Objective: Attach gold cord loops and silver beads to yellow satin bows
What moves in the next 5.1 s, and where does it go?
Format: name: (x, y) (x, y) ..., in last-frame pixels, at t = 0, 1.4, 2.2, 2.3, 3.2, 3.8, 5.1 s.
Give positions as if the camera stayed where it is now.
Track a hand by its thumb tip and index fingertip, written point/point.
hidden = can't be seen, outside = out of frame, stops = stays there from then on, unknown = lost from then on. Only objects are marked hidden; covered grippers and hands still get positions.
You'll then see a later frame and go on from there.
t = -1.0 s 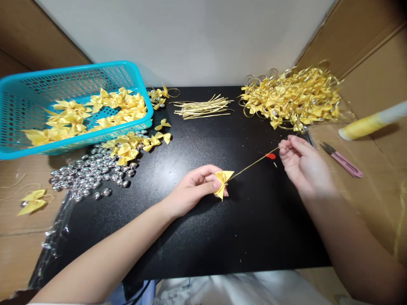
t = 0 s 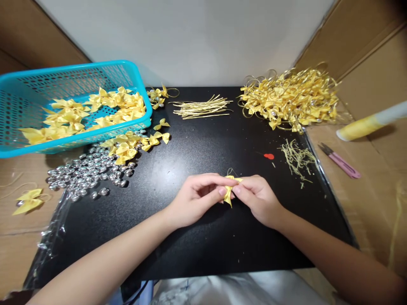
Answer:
yellow satin bow: (230, 189) (230, 186) (228, 190) (228, 190) (221, 180) (175, 147) (201, 165)
thin gold cord: (231, 172) (233, 174) (233, 175) (232, 174) (232, 177) (224, 147) (229, 179)
thin sewing needle: hidden hidden hidden hidden hidden (271, 146) (261, 168)
left hand: (229, 190)/(240, 187) (232, 189)/(225, 193) (230, 193)/(230, 190) (230, 193)/(232, 189) (220, 184)/(219, 172) (174, 151)/(172, 144) (177, 159)/(179, 160)
right hand: (229, 187)/(234, 206) (228, 188)/(243, 204) (229, 188)/(238, 204) (228, 187)/(238, 203) (234, 179)/(247, 190) (270, 148)/(269, 150) (264, 164)/(264, 159)

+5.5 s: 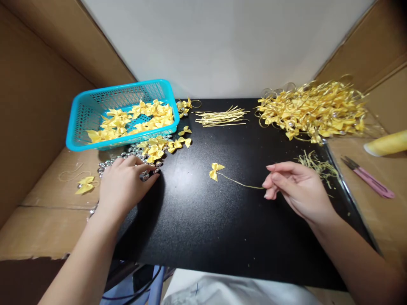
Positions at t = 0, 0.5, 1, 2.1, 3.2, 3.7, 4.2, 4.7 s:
yellow satin bow: (216, 171) (216, 171) (216, 171) (216, 171) (240, 182) (239, 185) (240, 189) (243, 179)
thin gold cord: (242, 184) hidden hidden hidden (228, 167) (264, 195) (278, 181) (260, 187)
silver bead: hidden (237, 180) (237, 184) (240, 185) (234, 186) (233, 188) (243, 188) hidden
thin sewing needle: (268, 182) (240, 185) (240, 187) (241, 185) hidden hidden hidden hidden
left hand: (161, 174)/(155, 175) (240, 185)/(240, 183) (241, 190)/(240, 185) (238, 188)/(240, 184) (221, 154)/(221, 156) (249, 168)/(252, 153) (240, 184)/(241, 184) (240, 174)/(235, 176)
right hand: (270, 175)/(265, 171) (243, 193)/(239, 192) (241, 193)/(238, 194) (239, 190)/(238, 193) (236, 190)/(233, 177) (285, 179)/(277, 178) (365, 158)/(351, 161) (283, 172)/(277, 172)

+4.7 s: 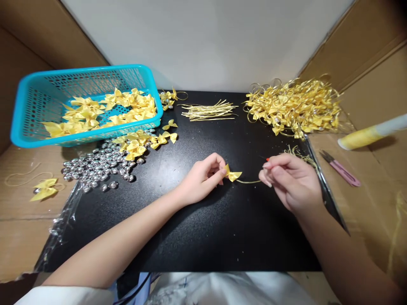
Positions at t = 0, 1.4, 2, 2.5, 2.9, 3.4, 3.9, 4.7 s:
thin gold cord: (249, 182) (244, 171) hidden hidden hidden hidden hidden hidden
left hand: (229, 170)/(224, 172) (232, 173)/(232, 172) (236, 177)/(228, 179) (235, 179)/(228, 181) (235, 178)/(227, 181) (234, 178)/(228, 181) (233, 180)/(229, 183) (228, 177)/(231, 171)
right hand: (272, 167)/(265, 167) (250, 169)/(244, 168) (243, 183)/(252, 177) (242, 183)/(250, 180) (243, 183)/(250, 179) (241, 182)/(247, 182) (241, 182)/(241, 185) (236, 176)/(235, 181)

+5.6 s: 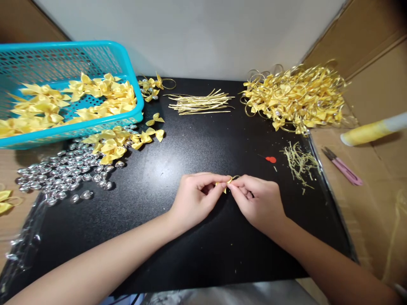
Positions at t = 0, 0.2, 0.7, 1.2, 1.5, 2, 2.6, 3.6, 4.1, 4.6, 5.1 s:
yellow satin bow: (225, 184) (225, 181) (225, 176) (222, 171) (225, 172) (220, 167) (222, 168) (216, 163) (215, 161) (225, 173) (223, 170)
thin gold cord: hidden hidden (236, 203) (224, 182) (225, 186) (223, 183) (235, 206) (224, 184) (226, 177) (235, 189) (240, 186)
silver bead: hidden hidden (226, 184) (227, 182) (227, 183) (227, 186) (227, 190) (229, 192) (231, 188) (233, 184) (235, 181)
thin sewing needle: hidden hidden hidden (219, 203) (218, 211) (218, 213) (222, 213) hidden hidden hidden hidden
left hand: (225, 184)/(232, 182) (225, 184)/(232, 179) (225, 183)/(223, 175) (222, 177)/(215, 176) (220, 178)/(225, 181) (218, 175)/(224, 175) (219, 179)/(225, 177) (222, 176)/(222, 180) (219, 171)/(218, 178) (230, 187)/(231, 191) (225, 182)/(227, 183)
right hand: (232, 183)/(233, 194) (232, 182)/(231, 189) (232, 181)/(232, 187) (228, 201)/(231, 207) (227, 197)/(228, 206) (221, 209)/(228, 209) (233, 216)/(235, 206) (229, 198)/(229, 191) (235, 187)/(236, 193) (223, 194)/(227, 186) (243, 177)/(240, 182)

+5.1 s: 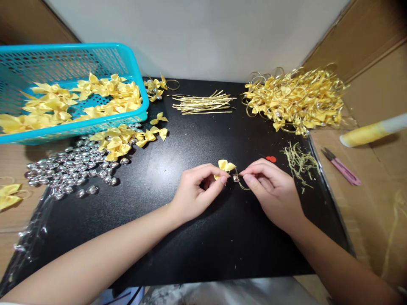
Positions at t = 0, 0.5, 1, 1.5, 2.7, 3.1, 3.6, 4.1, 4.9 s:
yellow satin bow: (225, 168) (231, 186) (234, 185) (235, 181) (234, 182) (234, 181) (234, 181) (230, 180) (231, 176)
thin gold cord: (241, 183) (238, 179) (235, 174) (233, 173) (231, 176) hidden hidden hidden hidden
left hand: (226, 179)/(229, 181) (232, 193)/(228, 186) (230, 185)/(227, 186) (231, 182)/(229, 181) (229, 183)/(223, 187) (229, 182)/(223, 186) (229, 182)/(223, 186) (226, 183)/(224, 187) (225, 185)/(227, 187)
right hand: (244, 175)/(241, 180) (239, 188)/(246, 201) (241, 182)/(246, 197) (241, 180)/(246, 195) (241, 186)/(247, 200) (241, 186)/(245, 200) (240, 186)/(246, 201) (235, 185)/(239, 199) (231, 181)/(225, 185)

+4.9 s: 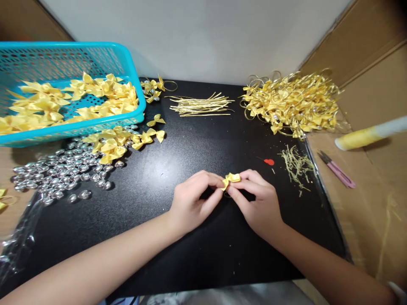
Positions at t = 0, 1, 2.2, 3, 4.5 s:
thin gold cord: hidden (232, 199) (234, 202) (232, 177) (231, 178)
left hand: (223, 189)/(226, 191) (222, 180)/(217, 181) (220, 183)/(219, 189) (220, 183)/(221, 192) (220, 185)/(221, 195)
right hand: (230, 185)/(224, 189) (230, 188)/(225, 195) (232, 191)/(231, 201) stops

